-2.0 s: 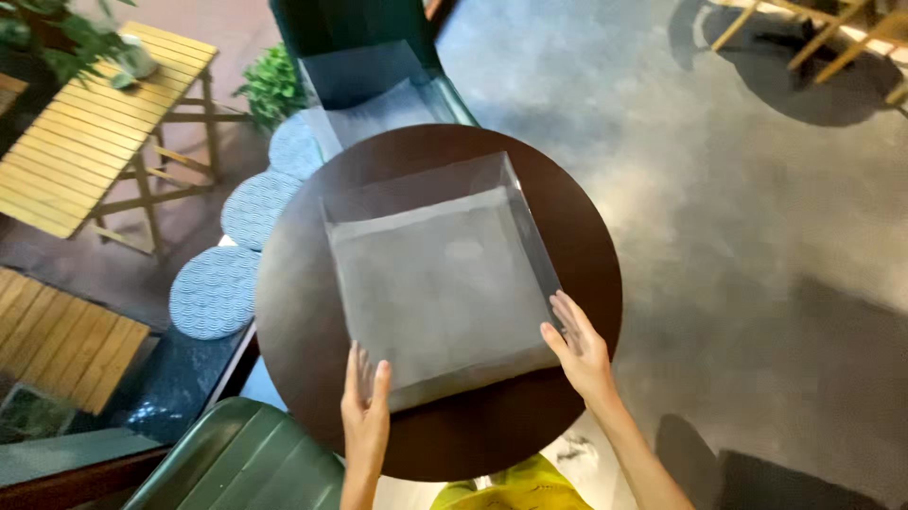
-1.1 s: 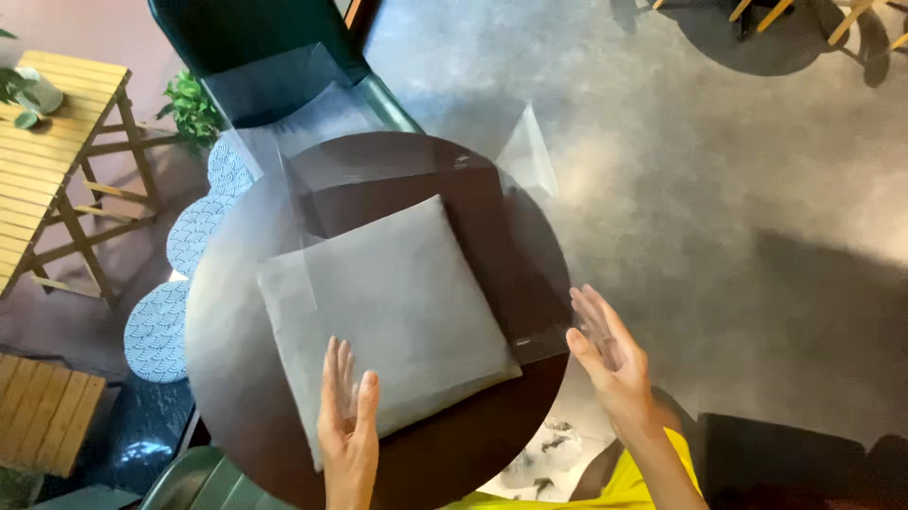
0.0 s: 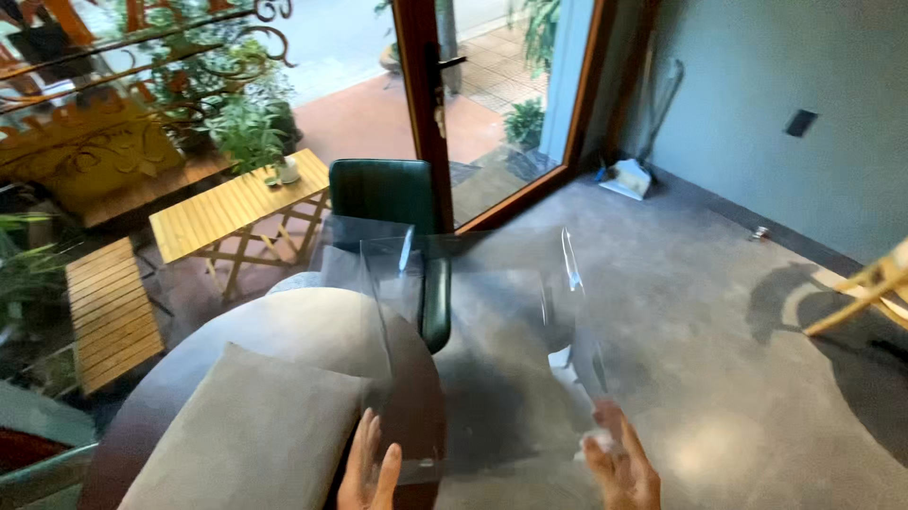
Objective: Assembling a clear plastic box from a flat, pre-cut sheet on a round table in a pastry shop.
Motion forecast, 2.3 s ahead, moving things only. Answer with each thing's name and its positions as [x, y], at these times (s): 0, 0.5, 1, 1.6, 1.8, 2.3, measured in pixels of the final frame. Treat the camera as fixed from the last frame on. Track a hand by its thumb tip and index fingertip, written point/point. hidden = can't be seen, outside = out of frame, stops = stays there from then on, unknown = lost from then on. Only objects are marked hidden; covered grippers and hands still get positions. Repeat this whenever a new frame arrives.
assembled clear plastic box: [480, 351] [421, 224] [387, 195] [357, 211] [359, 223] [362, 231]
left hand: [394, 445]/[370, 414] [394, 300]/[365, 301] [383, 237]/[358, 250] [357, 248]/[337, 260] [357, 252]/[338, 268] [362, 264]/[351, 287]
right hand: [587, 443]/[610, 402] [508, 239]/[509, 222] [452, 192]/[448, 185] [416, 207]/[411, 198] [419, 218]/[415, 211] [410, 212]/[406, 213]

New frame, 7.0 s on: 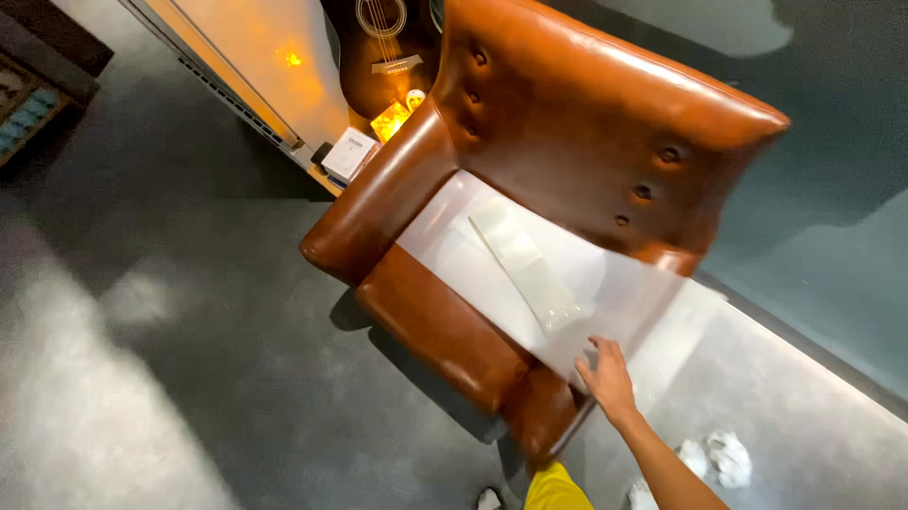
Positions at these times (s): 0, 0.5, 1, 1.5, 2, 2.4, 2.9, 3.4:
bundle of narrow plastic strips: [525, 265] [545, 263] [455, 303] [394, 380] [365, 359] [404, 328] [406, 354] [394, 387]
right hand: [579, 360]/[589, 338] [561, 343]/[597, 301] [477, 354]/[488, 328] [475, 467]/[453, 428] [449, 477]/[431, 414] [485, 400]/[483, 368] [520, 367]/[501, 346] [489, 455]/[450, 438]

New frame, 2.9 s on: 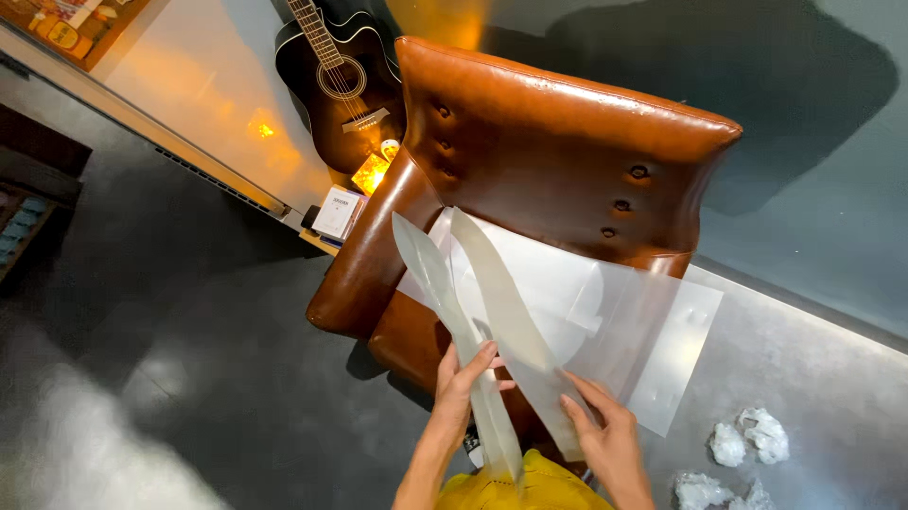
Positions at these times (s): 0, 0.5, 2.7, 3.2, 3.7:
bundle of narrow plastic strips: [482, 340] [463, 362] [441, 321] [501, 237] [501, 237]
flat pre-cut clear plastic sheet: [567, 319] [567, 319] hidden hidden outside
left hand: [492, 345]/[485, 324] [499, 369]/[490, 366] [447, 304]/[440, 316] [541, 423]/[555, 417] outside
right hand: [566, 397]/[560, 373] [503, 443]/[481, 415] unknown

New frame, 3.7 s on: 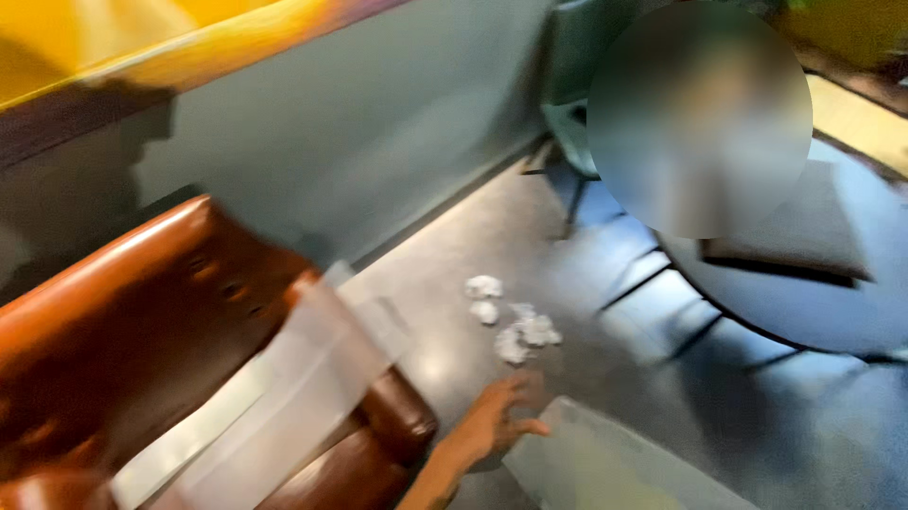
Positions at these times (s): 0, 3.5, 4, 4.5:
flat pre-cut clear plastic sheet: [617, 468] hidden outside [774, 135]
right hand: [843, 439]/[829, 420] [552, 144]/[547, 147] [687, 134]/[699, 131] [767, 214]/[754, 216]

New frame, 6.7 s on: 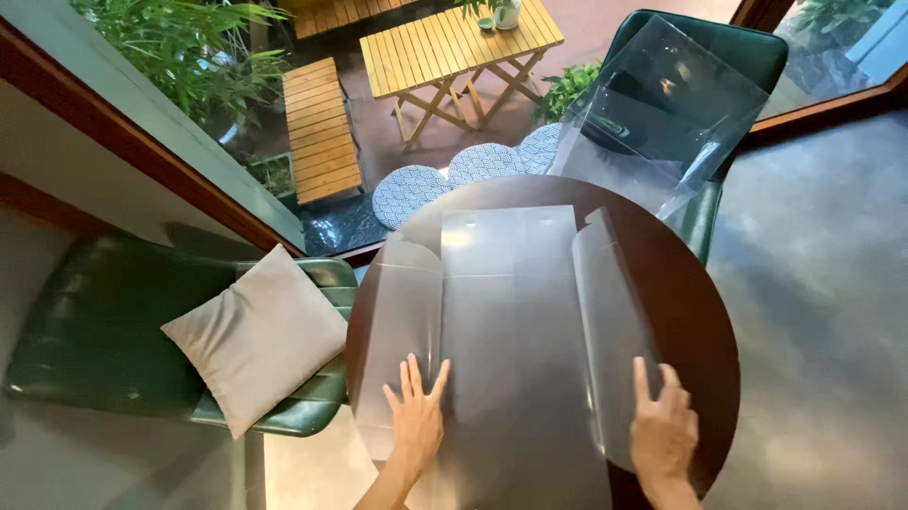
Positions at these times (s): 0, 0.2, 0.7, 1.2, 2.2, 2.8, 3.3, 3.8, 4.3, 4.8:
flat pre-cut clear plastic sheet: [514, 361] [515, 353] [493, 336] [487, 324] [490, 323] [488, 324] [486, 334] [483, 319] stops
left hand: [429, 412]/[446, 361] [443, 403]/[437, 357] [495, 372]/[465, 331] [485, 375]/[462, 335] stops
right hand: [659, 410]/[643, 361] [653, 398]/[665, 371] [592, 394]/[556, 344] [563, 312]/[566, 319] [537, 290]/[539, 301] [563, 263]/[566, 282] [638, 392]/[630, 406] [563, 305]/[546, 292] [583, 294]/[556, 280] [588, 282]/[562, 267]

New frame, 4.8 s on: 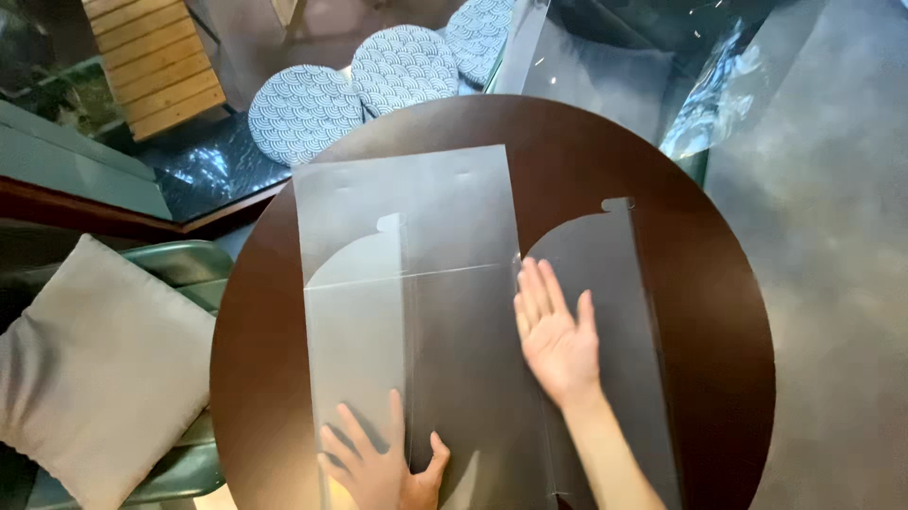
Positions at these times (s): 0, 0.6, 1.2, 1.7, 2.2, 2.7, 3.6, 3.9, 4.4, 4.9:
flat pre-cut clear plastic sheet: [426, 351] [427, 346] [430, 351] [453, 367] [454, 392] [499, 390] [523, 362] [528, 347] [531, 332] [528, 330]
left hand: [432, 433]/[391, 390] [435, 434]/[395, 390] [439, 434]/[396, 389] [449, 439]/[413, 389] [448, 444]/[418, 392] [376, 469]/[387, 423] [421, 344]/[419, 293] [430, 341]/[416, 290] [416, 260]/[383, 215] [422, 241]/[373, 202]
right hand: [585, 289]/[542, 263] [506, 325]/[507, 280] [591, 248]/[612, 209] [566, 455]/[543, 421] [559, 486]/[546, 424] [606, 496]/[588, 440] [579, 424]/[599, 379] [614, 384]/[632, 345] stops

